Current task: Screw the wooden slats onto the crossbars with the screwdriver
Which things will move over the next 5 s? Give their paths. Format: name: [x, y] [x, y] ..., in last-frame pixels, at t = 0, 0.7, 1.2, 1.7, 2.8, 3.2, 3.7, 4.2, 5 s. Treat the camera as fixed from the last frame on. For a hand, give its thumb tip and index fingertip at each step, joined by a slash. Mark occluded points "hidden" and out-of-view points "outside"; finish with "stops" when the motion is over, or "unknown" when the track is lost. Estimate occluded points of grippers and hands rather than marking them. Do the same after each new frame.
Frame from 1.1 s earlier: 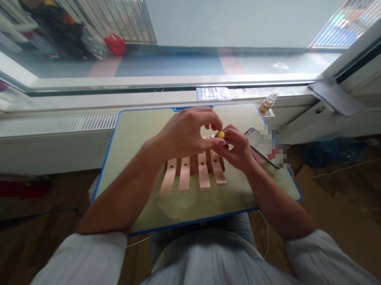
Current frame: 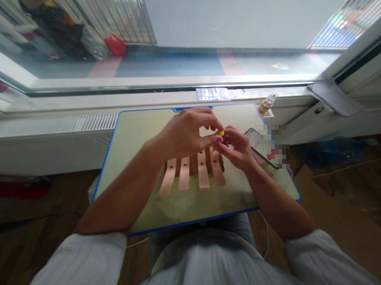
right hand: [212, 146]/[216, 142] [211, 147]/[222, 144] [213, 145]/[220, 146] [212, 147]/[218, 142] [214, 145]/[215, 145] [212, 146]/[221, 147] [213, 147]/[218, 145] [211, 146]/[227, 145] [210, 148]/[223, 145]

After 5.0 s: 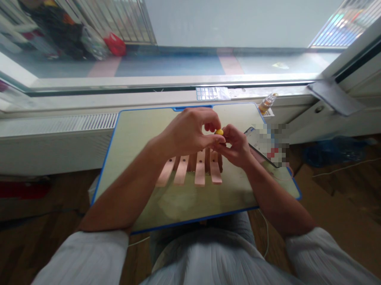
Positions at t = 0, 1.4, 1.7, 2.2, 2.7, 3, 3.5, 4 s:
yellow and black screwdriver: [219, 133] [219, 129] [219, 132] [216, 138] [230, 128] [235, 129] [220, 143] [221, 141]
left hand: [221, 137]/[216, 134] [225, 139]/[220, 131] [223, 138]/[221, 135] [197, 133]/[200, 121] [158, 168]/[153, 168] [154, 152]/[151, 153] [186, 154]/[183, 156] [208, 155]/[215, 156]
right hand: [210, 146]/[223, 144] [210, 142]/[222, 140] [210, 142]/[222, 139] [212, 146]/[212, 141] [225, 133]/[225, 130] [230, 132]/[230, 128] [218, 152]/[216, 139] [218, 147]/[218, 137]

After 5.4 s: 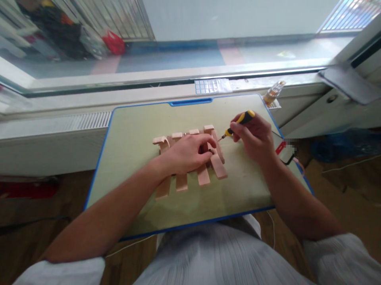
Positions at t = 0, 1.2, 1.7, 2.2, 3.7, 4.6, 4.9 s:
yellow and black screwdriver: [238, 124] [221, 123] [220, 127] [221, 128] [220, 126] [215, 131] [219, 128]
left hand: [211, 153]/[216, 152] [210, 148]/[209, 151] [210, 149]/[211, 152] [210, 149]/[212, 152] [209, 148]/[211, 150] [213, 146]/[212, 151] [209, 141]/[211, 137]
right hand: [230, 124]/[233, 126] [212, 131]/[218, 130] [213, 138]/[221, 136] [213, 138]/[223, 135] [212, 136]/[219, 135] [220, 135]/[209, 127] [215, 133]/[223, 127]

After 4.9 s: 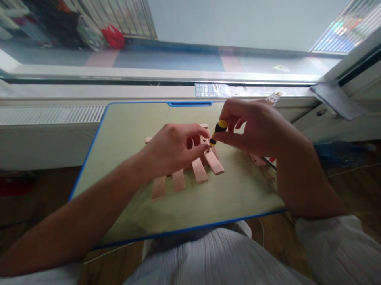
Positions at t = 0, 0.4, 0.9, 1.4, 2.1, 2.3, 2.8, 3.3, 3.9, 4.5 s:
small dark screw: [209, 150] [209, 150] [204, 152] [206, 153] [204, 154] stops
left hand: [207, 144]/[210, 140] [217, 143]/[217, 139] [214, 144]/[219, 142] [215, 147]/[217, 145] [214, 149]/[213, 142] [214, 149]/[216, 146] stops
right hand: [215, 136]/[223, 131] [206, 130]/[224, 131] [219, 141]/[210, 135] [207, 135]/[222, 132] [202, 138]/[223, 132] [211, 141]/[211, 128] [222, 138]/[218, 132] [211, 143]/[219, 130] [218, 141]/[219, 135] [216, 140]/[210, 135]

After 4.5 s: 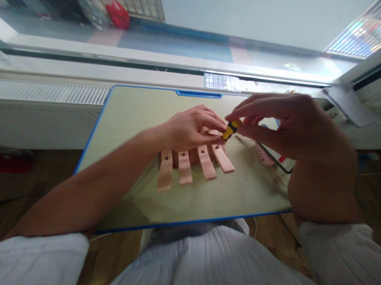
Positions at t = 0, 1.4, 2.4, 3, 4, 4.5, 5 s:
left hand: [224, 143]/[229, 140] [224, 144]/[226, 140] [224, 144]/[227, 139] [224, 143]/[230, 136] [227, 138]/[234, 136] stops
right hand: [235, 134]/[228, 127] [222, 131]/[235, 124] [224, 128]/[238, 127] [238, 129]/[232, 128] [239, 130]/[228, 126] [230, 130]/[241, 128] [230, 128]/[230, 120]

